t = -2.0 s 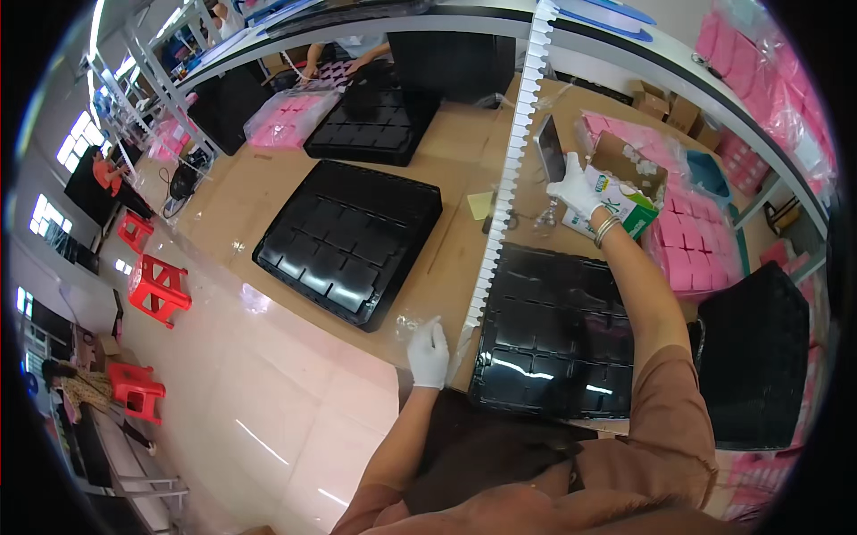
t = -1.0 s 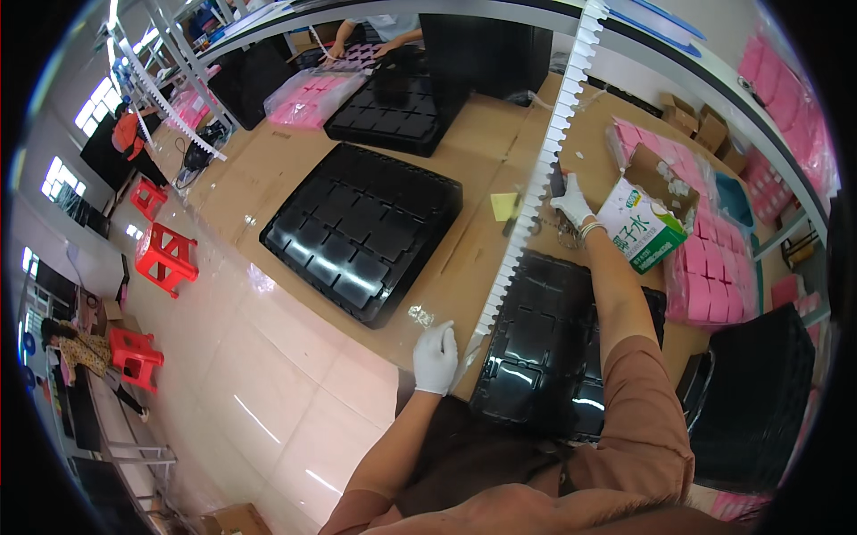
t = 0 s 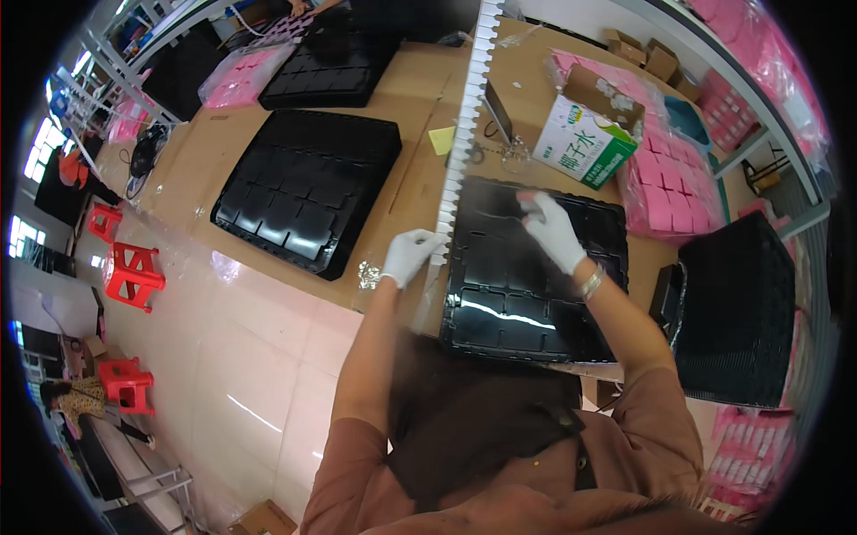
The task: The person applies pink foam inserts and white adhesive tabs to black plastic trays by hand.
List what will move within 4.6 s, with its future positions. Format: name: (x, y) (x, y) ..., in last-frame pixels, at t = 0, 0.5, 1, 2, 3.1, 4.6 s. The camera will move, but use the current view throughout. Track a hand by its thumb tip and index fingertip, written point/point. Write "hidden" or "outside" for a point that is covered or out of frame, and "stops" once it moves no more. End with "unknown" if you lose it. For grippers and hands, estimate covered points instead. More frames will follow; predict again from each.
strip of white adhesive tabs: (462, 140) (429, 159) (384, 165) (457, 160) stops
pink foam insert sheet: hidden hidden hidden (671, 187) (551, 266) (545, 273)
left hand: (443, 238)/(441, 240) (442, 286)/(445, 287) (399, 299)/(409, 296) (402, 296)/(387, 277) (463, 264)/(479, 275) (543, 271)/(535, 235)
right hand: (527, 222)/(521, 200) (458, 309)/(456, 306) (598, 264)/(595, 260) (659, 209)/(663, 207) (614, 288)/(622, 290) (567, 275)/(595, 236)

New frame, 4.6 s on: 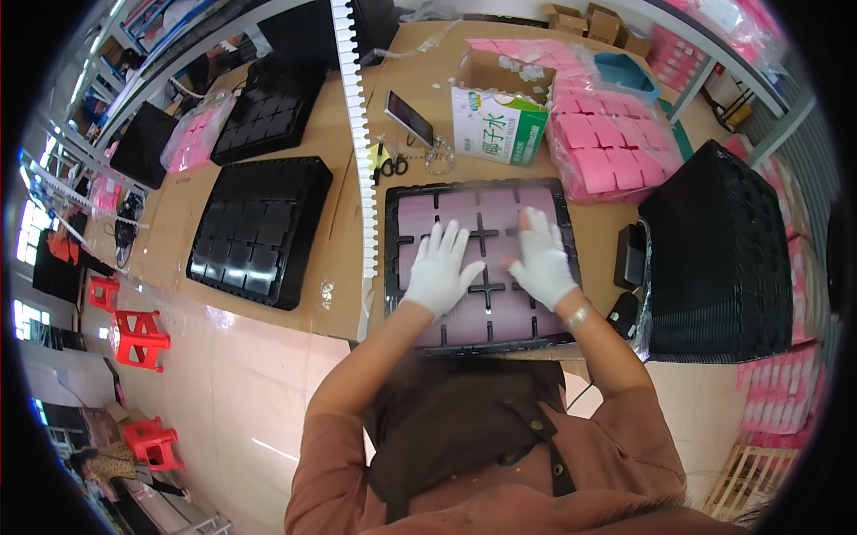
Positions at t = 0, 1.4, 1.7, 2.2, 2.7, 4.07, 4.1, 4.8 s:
strip of white adhesive tabs: (362, 147) (362, 147) (362, 147) (362, 147) (362, 147) (362, 147) (362, 147) (347, 113)
black plastic tray: (482, 265) (482, 265) (482, 265) (479, 266) (481, 269) (252, 228) (253, 226) (247, 233)
left hand: (478, 263)/(462, 229) (414, 347)/(424, 317) (412, 353)/(422, 341) (412, 339)/(385, 302) (411, 330)/(386, 287) (294, 250)/(289, 241) (294, 250)/(289, 241) (348, 284)/(357, 291)
right hand: (507, 261)/(527, 215) (548, 327)/(546, 297) (566, 333)/(566, 315) (574, 328)/(584, 305) (558, 316)/(583, 292) (610, 504)/(557, 503) (600, 498)/(544, 494) (527, 81)/(516, 83)

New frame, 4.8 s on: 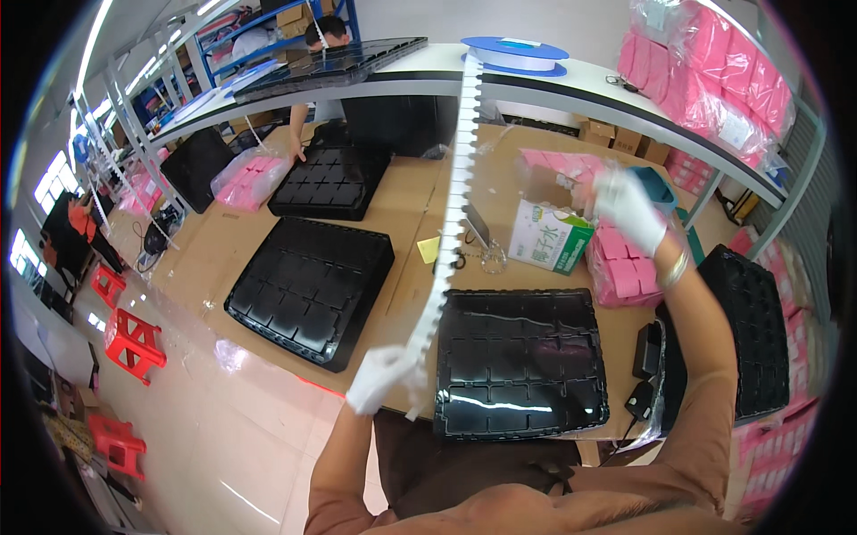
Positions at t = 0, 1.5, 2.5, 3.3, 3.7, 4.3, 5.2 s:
strip of white adhesive tabs: (457, 207) (461, 248) (411, 243) (406, 270) (406, 280) (411, 284) (435, 268)
small white adhesive tab: hidden hidden hidden (432, 384) (457, 413) stops
small white adhesive tab: hidden hidden hidden hidden hidden (432, 388) (548, 307)
left hand: (415, 356)/(419, 363) (356, 313)/(367, 297) (388, 370)/(397, 369) (411, 372)/(418, 369) (393, 374)/(400, 369) (414, 380)/(421, 379) (431, 370)/(439, 373)
right hand: (591, 203)/(583, 203) (429, 372)/(418, 371) (466, 302)/(470, 297) (437, 386)/(437, 382) (464, 408)/(465, 405) (439, 394)/(439, 390) (548, 304)/(558, 285)

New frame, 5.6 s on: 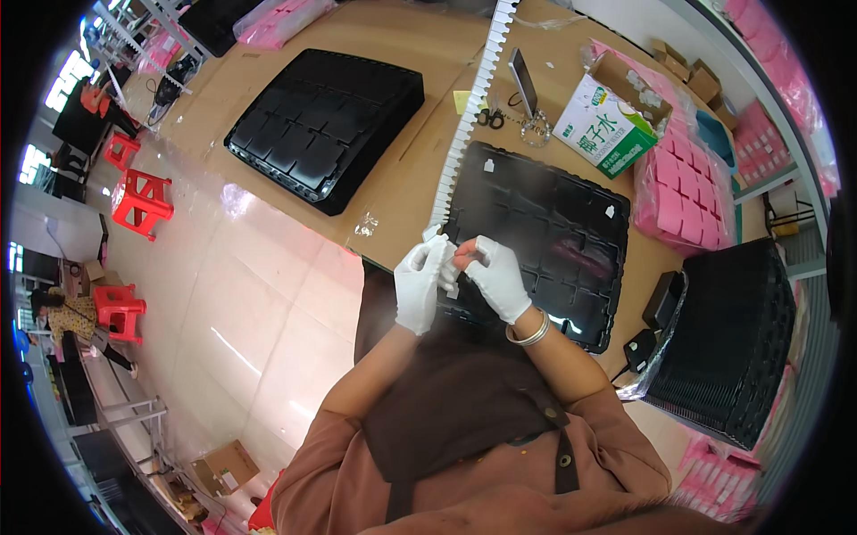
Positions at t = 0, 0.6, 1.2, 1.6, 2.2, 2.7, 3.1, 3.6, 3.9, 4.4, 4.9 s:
strip of white adhesive tabs: (470, 118) (467, 130) (462, 132) (469, 108) (466, 99) (468, 84) (465, 75) (461, 95) (447, 114) (445, 124) (446, 110)
left hand: (439, 243)/(449, 248) (436, 253)/(440, 249) (440, 254)/(447, 254) (445, 255)/(449, 257) (447, 257)/(451, 255) (429, 263)/(437, 259) (426, 242)/(429, 245) (420, 224)/(419, 227) (414, 232)/(421, 232) (415, 244)/(419, 241) (416, 239)/(417, 240)
right hand: (457, 263)/(458, 258) (590, 328)/(593, 327) (620, 284)/(619, 287) (610, 211)/(611, 212) (619, 198)/(616, 199) (495, 165)/(496, 166) (499, 159)/(499, 160) (475, 277)/(469, 276) (470, 285)/(464, 286) (469, 292)/(465, 291) (474, 278)/(473, 277)

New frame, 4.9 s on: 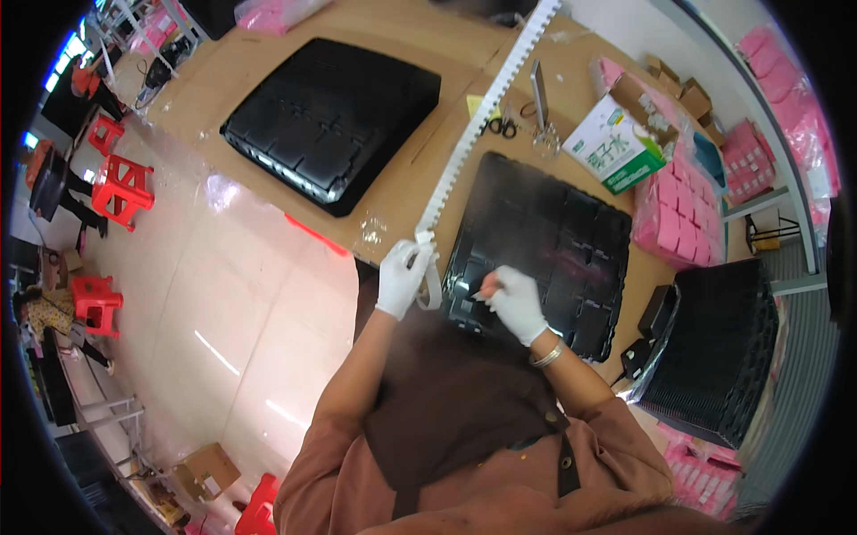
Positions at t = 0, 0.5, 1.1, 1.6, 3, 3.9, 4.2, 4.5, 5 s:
strip of white adhesive tabs: (477, 123) (526, 84) (506, 89) (492, 106) (587, 131) stops
pink foam insert sheet: hidden hidden hidden hidden (683, 208) (550, 247) (543, 250) stops
left hand: (430, 251)/(429, 252) (430, 252)/(434, 254) (441, 254)/(439, 254) (444, 245)/(442, 241) (496, 309)/(501, 302) (487, 245)/(488, 247) (480, 233)/(473, 226) (479, 291)/(449, 239) (464, 276)/(442, 230)
right hand: (488, 292)/(487, 291) (656, 132)/(656, 128) (515, 306)/(504, 308) (472, 311)/(461, 316) (663, 229)/(666, 225) (600, 289)/(608, 278) (596, 289)/(605, 279) (590, 299)/(600, 294) (588, 299)/(598, 295)

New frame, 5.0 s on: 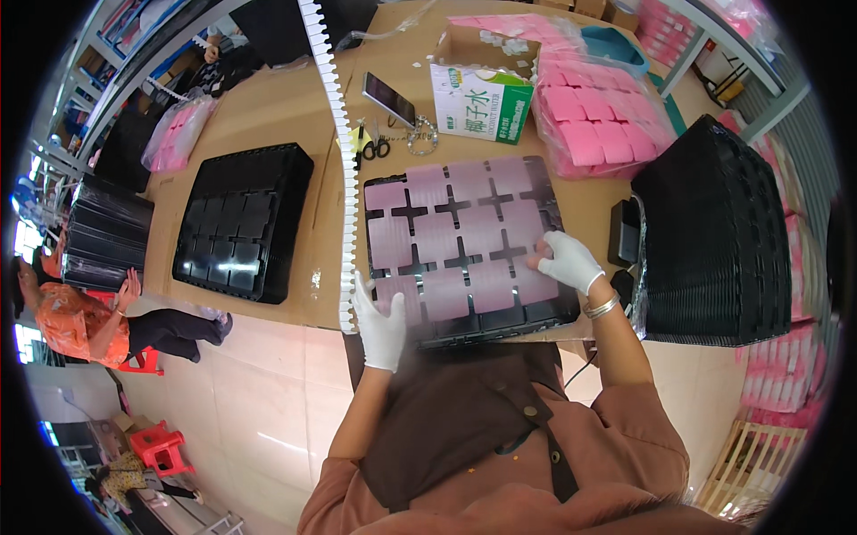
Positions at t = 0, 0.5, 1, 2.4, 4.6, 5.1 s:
strip of white adhesive tabs: (348, 160) (348, 160) (348, 160) (348, 160) (348, 160) (322, 191)
black plastic tray: (470, 251) (470, 251) (470, 251) (470, 251) (230, 222) (235, 227)
left hand: (395, 301)/(353, 272) (404, 324)/(372, 292) (389, 307)/(361, 280) (405, 321)/(406, 289) (275, 254)/(270, 249) (348, 312)/(328, 310)
right hand: (533, 261)/(545, 251) (556, 280)/(553, 281) (564, 269)/(577, 268) (532, 311)/(529, 277) (504, 316)/(501, 301) (508, 302)/(505, 289)

